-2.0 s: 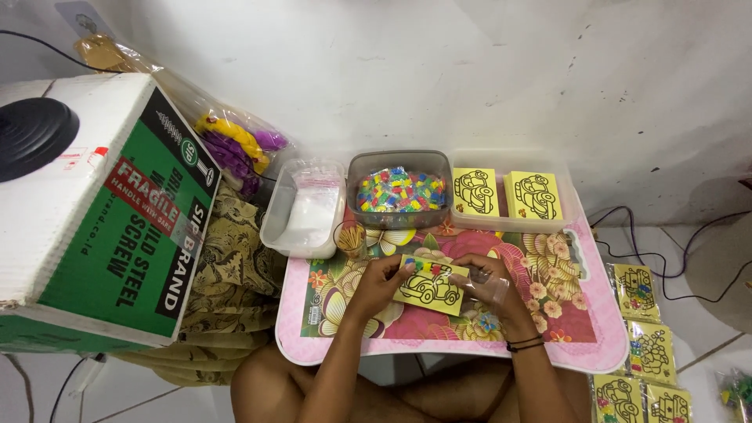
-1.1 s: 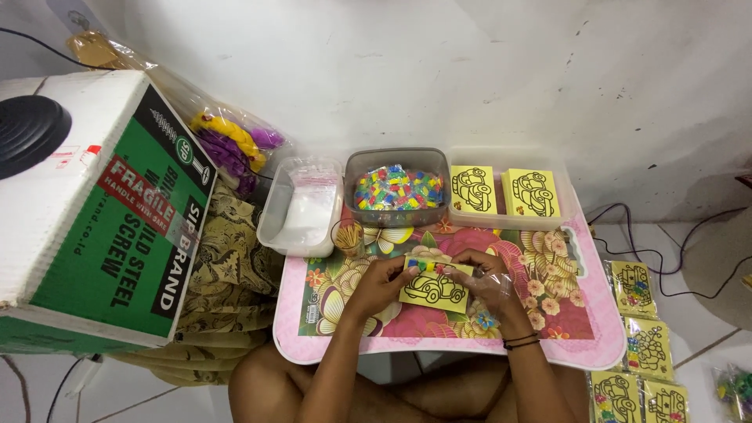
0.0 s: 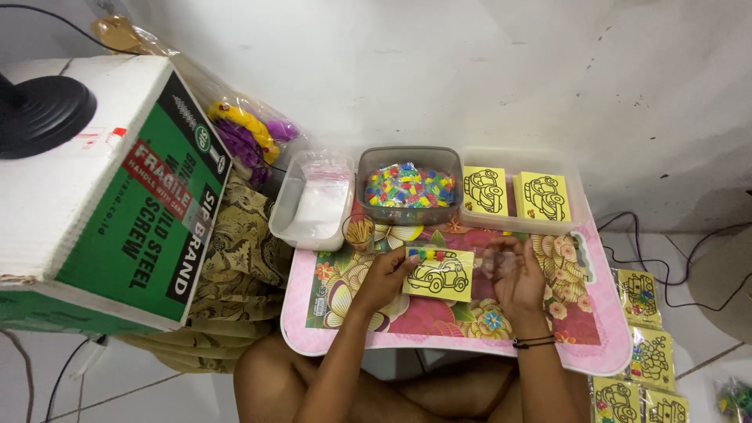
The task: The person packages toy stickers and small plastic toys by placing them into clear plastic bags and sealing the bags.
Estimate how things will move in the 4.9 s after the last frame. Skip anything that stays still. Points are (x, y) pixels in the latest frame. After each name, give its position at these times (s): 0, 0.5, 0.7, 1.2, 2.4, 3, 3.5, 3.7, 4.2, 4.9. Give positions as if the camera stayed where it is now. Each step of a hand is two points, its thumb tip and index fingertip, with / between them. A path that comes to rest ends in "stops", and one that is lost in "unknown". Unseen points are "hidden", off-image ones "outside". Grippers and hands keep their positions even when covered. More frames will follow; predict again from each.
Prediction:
clear bag with yellow car sticker and colored pieces: (441, 273) (438, 270) (433, 277) (424, 273) (436, 267) (438, 273) (437, 272) (439, 270) (440, 277) (441, 282)
wooden toothpick: hidden hidden hidden hidden (399, 283) (554, 289) (493, 269) (482, 266) hidden hidden
left hand: (412, 260)/(419, 266) (412, 259)/(417, 265) (409, 260)/(414, 267) (405, 265)/(414, 248) (415, 259)/(414, 269) (414, 261)/(421, 269) stops
right hand: (535, 238)/(498, 237) (457, 206)/(450, 199) (387, 232)/(377, 225) (377, 239)/(365, 233) (425, 307)/(411, 295) (568, 280)/(572, 280) (509, 271)/(507, 267) (491, 274)/(490, 271) (474, 290)/(478, 278) (464, 299)/(467, 290)

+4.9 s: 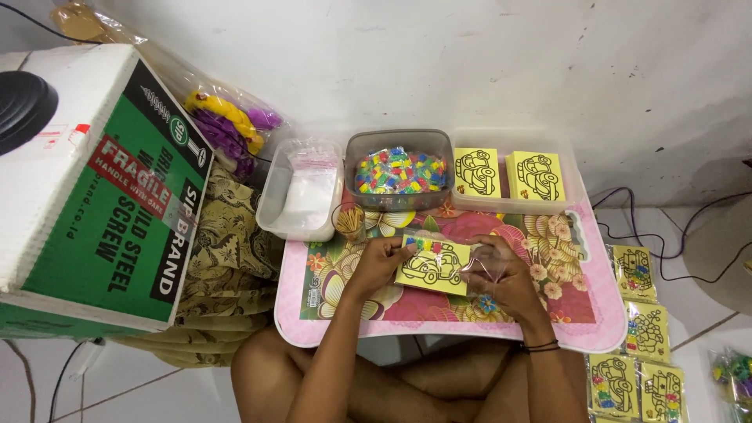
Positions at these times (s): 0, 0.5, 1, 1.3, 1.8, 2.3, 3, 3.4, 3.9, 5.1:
clear bag with yellow car sticker and colored pieces: (435, 264) (436, 268) (440, 269) (441, 267) (435, 243) (460, 275) (444, 285) (444, 283) (447, 283) (460, 281)
left hand: (411, 251)/(416, 253) (413, 251)/(415, 260) (420, 255)/(421, 265) (420, 253)/(420, 264) (410, 239)/(413, 247) (419, 250)/(425, 260) (421, 255)/(420, 243) (423, 255)/(424, 241) (421, 254)/(422, 248) (430, 269)/(425, 233)
right hand: (459, 281)/(461, 272) (452, 284)/(449, 275) (446, 290)/(450, 276) (450, 286)/(453, 275) (472, 262)/(512, 218) (496, 248)/(528, 215) (466, 270)/(467, 246) (469, 262)/(468, 253) (470, 259)/(468, 251) (481, 250)/(483, 235)

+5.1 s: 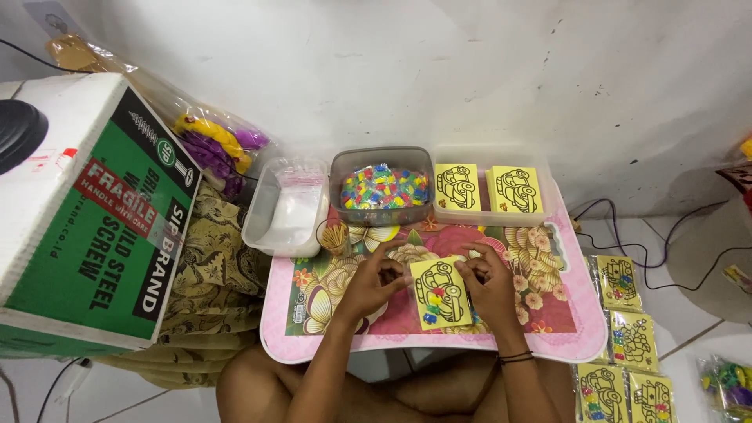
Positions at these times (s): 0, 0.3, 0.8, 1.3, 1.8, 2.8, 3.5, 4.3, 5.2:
clear bag with yellow car sticker and colored pieces: (441, 293) (432, 286) (437, 284) (461, 280) (562, 292) (713, 398) (709, 387) (711, 377) (711, 377)
left hand: (411, 281)/(405, 246) (402, 269)/(400, 242) (403, 267)/(400, 245) (399, 263)/(403, 249) (397, 266)/(402, 262) (396, 267)/(398, 265) (391, 268)/(390, 266) (388, 267)/(389, 266) (396, 268)/(395, 264)
right hand: (460, 262)/(462, 247) (455, 268)/(459, 246) (451, 271)/(451, 259) (454, 275)/(453, 263) (507, 293)/(501, 279) (681, 399)/(672, 382) (628, 389)/(635, 371) (596, 384)/(609, 359) (615, 381)/(635, 363)

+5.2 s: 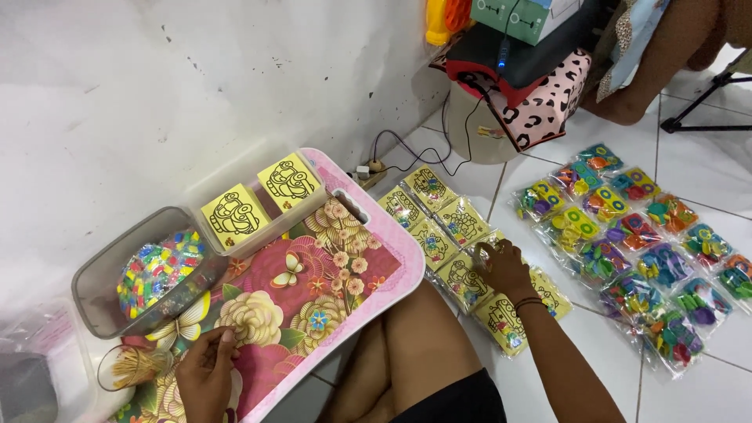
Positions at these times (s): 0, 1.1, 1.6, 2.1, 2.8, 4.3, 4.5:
clear plastic bag: hidden hidden hidden hidden (66, 342) (252, 354) (250, 357)
left hand: (230, 338)/(231, 333) (229, 340)/(233, 333) (214, 351)/(218, 340) (54, 347)/(58, 341) (60, 367)/(69, 355) (240, 338)/(250, 335) (245, 338)/(245, 333)
right hand: (475, 269)/(479, 244) (395, 260)/(386, 227) (245, 351)/(243, 316) (235, 353)/(219, 317) (243, 348)/(223, 316) (256, 317)/(252, 312) (252, 320)/(249, 309)

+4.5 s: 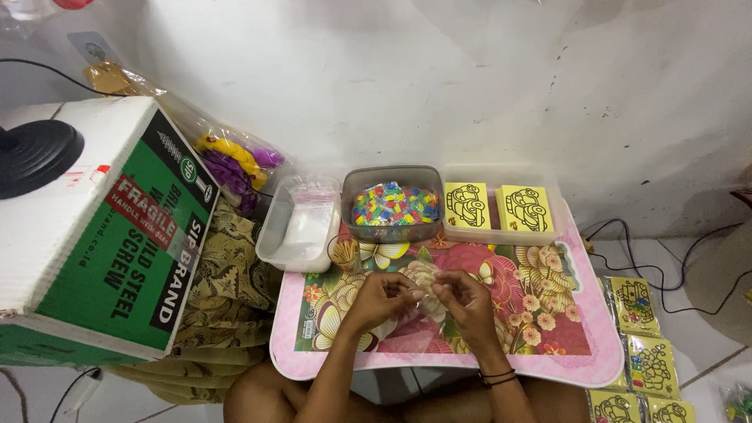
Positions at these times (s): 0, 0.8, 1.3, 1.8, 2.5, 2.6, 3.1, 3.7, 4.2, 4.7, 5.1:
clear plastic bag: (414, 315) (418, 296) (421, 318) (423, 314) (420, 315) (420, 315) (419, 315) (419, 317) (422, 306) (416, 313) (417, 316)
yellow car sticker card: (526, 208) (526, 208) (526, 208) (526, 208) (526, 208) (526, 208) (521, 203) (522, 201) (525, 202) (468, 258) (469, 267)
right hand: (435, 291)/(435, 281) (450, 276)/(436, 288) (474, 275)/(449, 270) (521, 193)/(520, 191) (526, 229)/(516, 181) (525, 228)/(514, 181) (526, 226)/(514, 176) (528, 226)/(516, 170) (543, 193)/(543, 181) (495, 250)/(498, 239) (493, 255)/(501, 239)

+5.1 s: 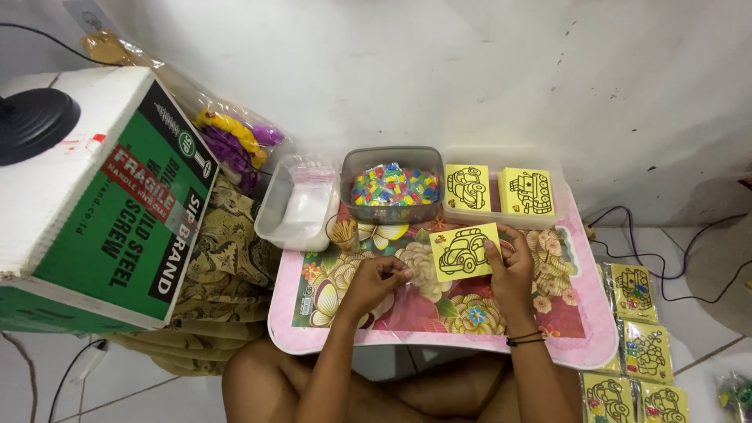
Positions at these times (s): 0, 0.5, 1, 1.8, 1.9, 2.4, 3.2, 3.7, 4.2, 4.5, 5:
clear plastic bag: (411, 300) (411, 302) (414, 300) (426, 265) (429, 264) (435, 262) (428, 266) (431, 266) (433, 266) (434, 269) (433, 276)
yellow car sticker card: (465, 251) (451, 267) (450, 270) (443, 260) (441, 259) (430, 262) (418, 266) (419, 268) (420, 266) (422, 268) (421, 274)
left hand: (411, 277)/(409, 276) (413, 283)/(414, 283) (409, 280)/(415, 275) (406, 271)/(410, 261) (407, 272)/(410, 261) (404, 274)/(408, 262) (399, 268)/(405, 254) (392, 264)/(400, 252) (407, 263)/(414, 251) (410, 267)/(419, 256) (404, 272)/(419, 265)
right hand: (490, 241)/(499, 225) (471, 248)/(472, 234) (456, 263)/(464, 238) (473, 253)/(478, 245) (468, 256)/(474, 247) (467, 258)/(466, 251) (453, 270)/(454, 263) (474, 248)/(470, 250) (476, 245)/(472, 248) (483, 247)/(478, 247) (497, 243)/(504, 230)

